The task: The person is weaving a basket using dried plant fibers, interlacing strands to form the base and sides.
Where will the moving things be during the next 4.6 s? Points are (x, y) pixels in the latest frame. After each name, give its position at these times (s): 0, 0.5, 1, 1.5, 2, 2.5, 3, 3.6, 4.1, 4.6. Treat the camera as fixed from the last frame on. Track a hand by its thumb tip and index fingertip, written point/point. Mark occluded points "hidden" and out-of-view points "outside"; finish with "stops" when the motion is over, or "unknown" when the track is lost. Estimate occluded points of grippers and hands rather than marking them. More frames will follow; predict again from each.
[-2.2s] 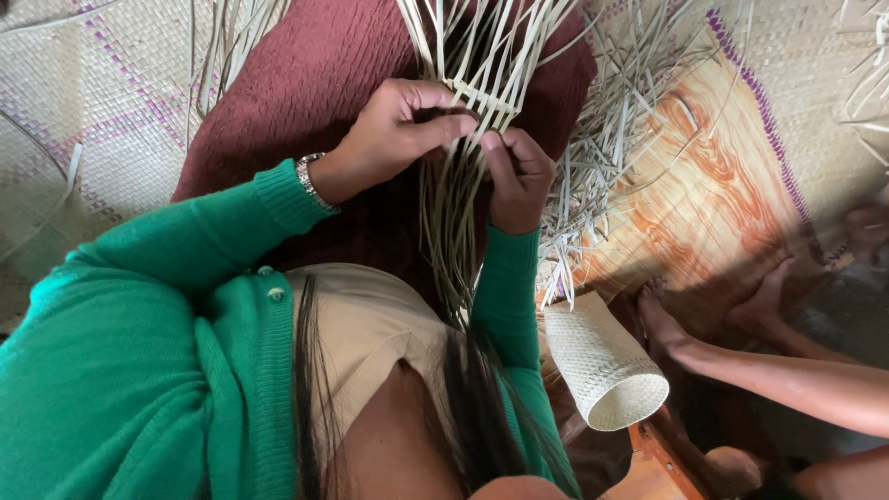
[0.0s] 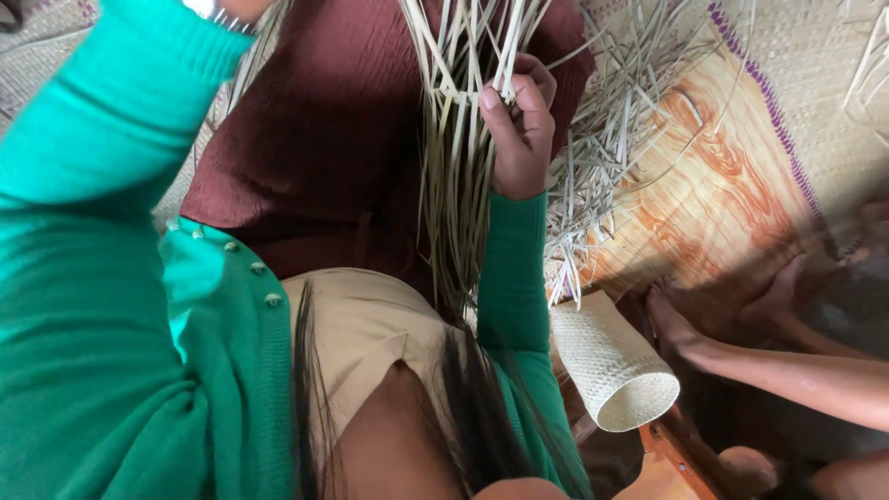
unfinished weaving of dried fiber strips: (475, 97) (485, 80) (467, 83) (461, 88) (460, 86) (453, 78) (451, 86) (452, 91) (454, 93) (462, 87)
right hand: (484, 100)/(482, 92) (526, 81)/(518, 73) (483, 86)/(481, 75) (468, 93)/(473, 60) (478, 89)/(476, 88) (470, 102)/(471, 68) (462, 85)/(464, 76) (449, 100)/(447, 97) (462, 89)/(464, 81) (479, 71)/(477, 53)

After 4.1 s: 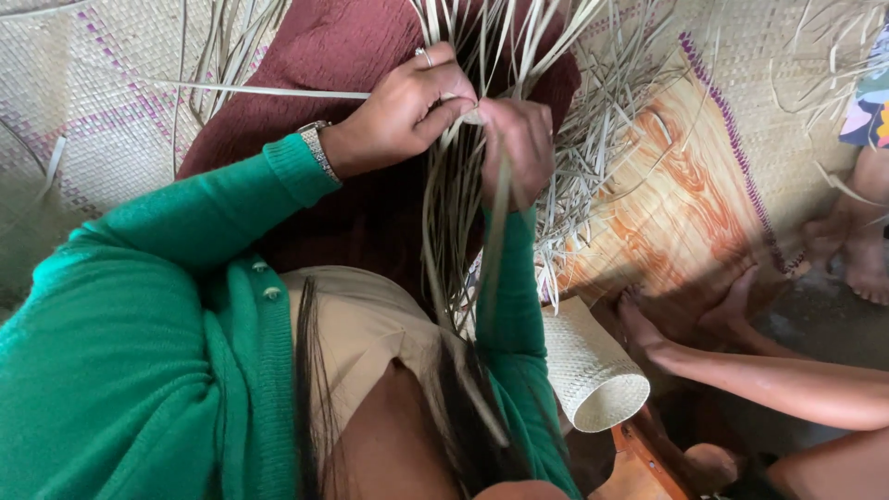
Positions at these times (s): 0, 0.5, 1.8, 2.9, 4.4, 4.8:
unfinished weaving of dried fiber strips: (472, 114) (481, 110) (485, 119) (479, 116) (488, 121) (491, 122)
left hand: (463, 104)/(467, 106) (468, 106)/(471, 107) (473, 122)/(463, 108) (468, 104)/(468, 105) (476, 122)/(465, 117) (488, 109)/(478, 111)
right hand: (479, 111)/(483, 104) (498, 95)/(496, 78) (497, 97)/(512, 89) (458, 140)/(462, 131) (502, 91)/(506, 84) (479, 135)/(502, 139)

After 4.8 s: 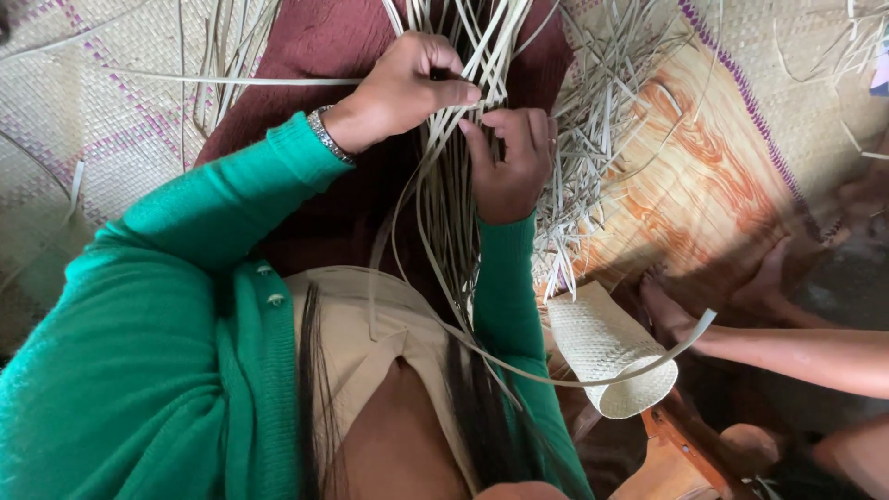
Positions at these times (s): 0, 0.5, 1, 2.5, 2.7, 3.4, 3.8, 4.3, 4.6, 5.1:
unfinished weaving of dried fiber strips: (475, 107) (465, 114) (475, 105) (460, 111) (463, 111) (432, 105) (430, 113) (428, 102) stops
left hand: (472, 92)/(461, 96) (464, 118)/(455, 112) (464, 117)/(452, 106) (429, 102)/(431, 109) (436, 105)/(442, 108) (410, 100)/(423, 104) (411, 114)/(416, 115) (403, 98)/(409, 107) (407, 100)/(413, 105) (419, 91)/(413, 98)
right hand: (463, 122)/(486, 124) (466, 104)/(460, 114) unknown

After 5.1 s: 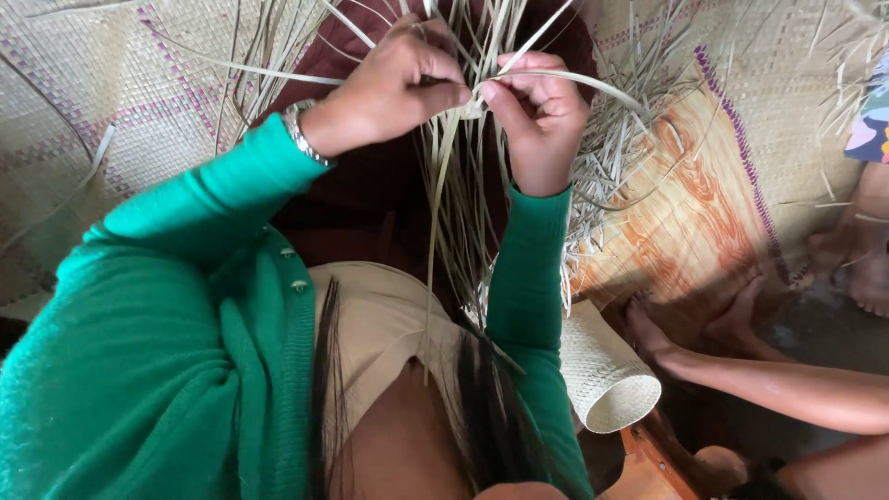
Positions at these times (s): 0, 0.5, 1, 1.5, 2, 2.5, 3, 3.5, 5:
left hand: (462, 96)/(456, 102) (469, 84)/(465, 88) (462, 73)/(471, 74) (451, 88)/(447, 101) (460, 115)/(460, 115) (461, 105)/(471, 104) (470, 89)/(468, 98) (483, 96)/(468, 107) unknown
right hand: (490, 89)/(510, 66) (492, 71)/(504, 66) (483, 81)/(499, 69) (456, 118)/(458, 117) (479, 92)/(481, 85) (489, 84)/(493, 79) (455, 133)/(448, 112) (612, 136)/(563, 140) (481, 111)/(483, 67)

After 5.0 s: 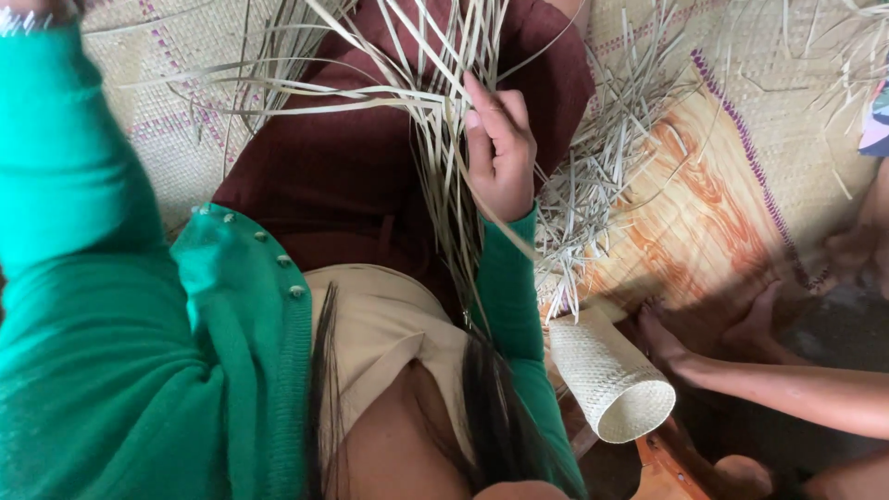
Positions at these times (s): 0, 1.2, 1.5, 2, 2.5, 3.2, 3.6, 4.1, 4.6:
unfinished weaving of dried fiber strips: (453, 106) (449, 130) (456, 135) (469, 125) (466, 126) (453, 127) (460, 132) (450, 138) (466, 136)
right hand: (468, 121)/(467, 79) (458, 138)/(462, 129) (462, 144)/(461, 133) (464, 145)/(498, 109) (473, 120)/(478, 116) (458, 148)/(456, 117) (464, 129)/(470, 112) (457, 144)/(454, 139) (472, 120)/(476, 116)

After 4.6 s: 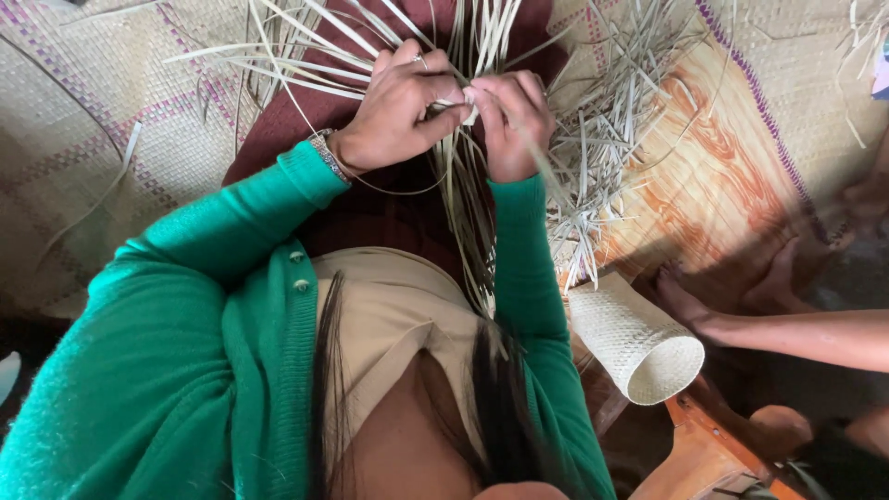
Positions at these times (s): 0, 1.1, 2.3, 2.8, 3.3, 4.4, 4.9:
left hand: (457, 111)/(457, 108) (454, 102)/(453, 98) (459, 69)/(422, 108) (381, 43)/(389, 59) (470, 65)/(471, 41) (431, 108)/(446, 110) (455, 114)/(455, 116)
right hand: (473, 88)/(477, 83) (481, 115)/(484, 111) (434, 157)/(431, 150) (479, 191)/(483, 181) (460, 194)/(464, 183) (453, 127)/(455, 116) (480, 99)/(478, 96)

